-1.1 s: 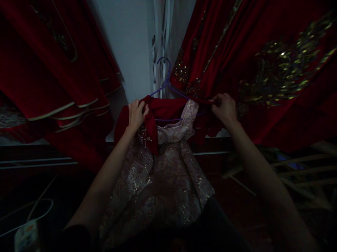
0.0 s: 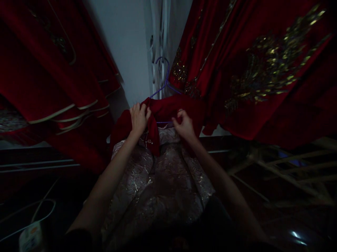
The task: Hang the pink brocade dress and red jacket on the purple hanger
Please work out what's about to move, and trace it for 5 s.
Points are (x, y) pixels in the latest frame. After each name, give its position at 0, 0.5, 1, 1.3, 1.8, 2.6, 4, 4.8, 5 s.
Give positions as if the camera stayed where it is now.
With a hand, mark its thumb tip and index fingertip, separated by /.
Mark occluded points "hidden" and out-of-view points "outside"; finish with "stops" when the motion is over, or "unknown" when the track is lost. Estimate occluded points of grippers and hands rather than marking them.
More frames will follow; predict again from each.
red jacket: (161, 112) (158, 117) (159, 114) (158, 117) (158, 117) (160, 115) (160, 119) (157, 118) (157, 118)
pink brocade dress: (162, 182) (159, 184) (154, 187) stops
left hand: (148, 109)/(147, 110) (155, 113)/(150, 113) (163, 127)/(161, 124) (158, 128)/(156, 125) (160, 127)/(162, 124) (165, 128)/(165, 128) (146, 130)/(148, 130) (151, 137)/(152, 130) (153, 136)/(151, 131)
right hand: (173, 119)/(177, 119) (185, 119)/(184, 114) (167, 127)/(163, 120) (162, 130)/(163, 121) (166, 125)/(165, 121) (167, 127)/(165, 119) (171, 148)/(170, 136) (156, 135)/(157, 126) (155, 134)/(156, 123)

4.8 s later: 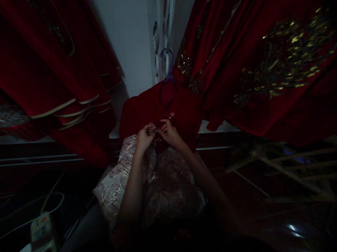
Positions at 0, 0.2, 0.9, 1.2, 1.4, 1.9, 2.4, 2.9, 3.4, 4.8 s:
left hand: (154, 133)/(155, 126) (156, 132)/(154, 127) (157, 130)/(154, 127) (155, 129)/(154, 127) (153, 131)/(153, 127) (155, 130)/(154, 127) (153, 131)/(152, 129) (161, 143)/(161, 140) (159, 148)/(161, 143) (155, 143)/(155, 141)
right hand: (160, 132)/(160, 122) (159, 130)/(159, 119) (159, 130)/(158, 119) (158, 129)/(158, 118) (158, 131)/(157, 120) (158, 128)/(157, 120) (157, 128)/(154, 120) (178, 136)/(175, 134) (173, 145)/(170, 142) (168, 141)/(173, 141)

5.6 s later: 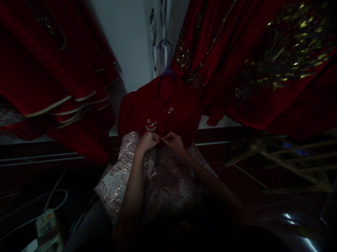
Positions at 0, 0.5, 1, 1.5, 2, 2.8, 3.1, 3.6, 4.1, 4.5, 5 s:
left hand: (159, 141)/(161, 141) (157, 141)/(160, 141) (158, 140)/(160, 140) (159, 140)/(158, 140) (156, 142)/(160, 138) (161, 141)/(161, 140) (161, 142)/(162, 141) (162, 140)/(161, 140) (158, 127)/(157, 127) (155, 125)/(154, 125) (174, 114)/(172, 105)
right hand: (163, 139)/(165, 139) (162, 140)/(164, 140) (162, 141)/(164, 141) (168, 134)/(168, 135) (171, 131)/(171, 132) (166, 141)/(165, 138) (165, 140)/(165, 139) (165, 140)/(165, 139) (169, 144)/(170, 142) (170, 145)/(171, 143) (181, 148)/(180, 146)

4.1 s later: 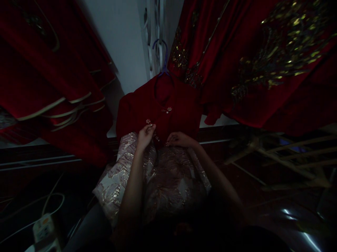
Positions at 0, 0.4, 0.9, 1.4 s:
left hand: (156, 128)/(155, 127) (152, 125)/(152, 126) (171, 114)/(169, 105) (171, 113)/(169, 112)
right hand: (167, 144)/(168, 142) (168, 145)/(168, 143) (179, 148)/(178, 146) (184, 146)/(181, 144)

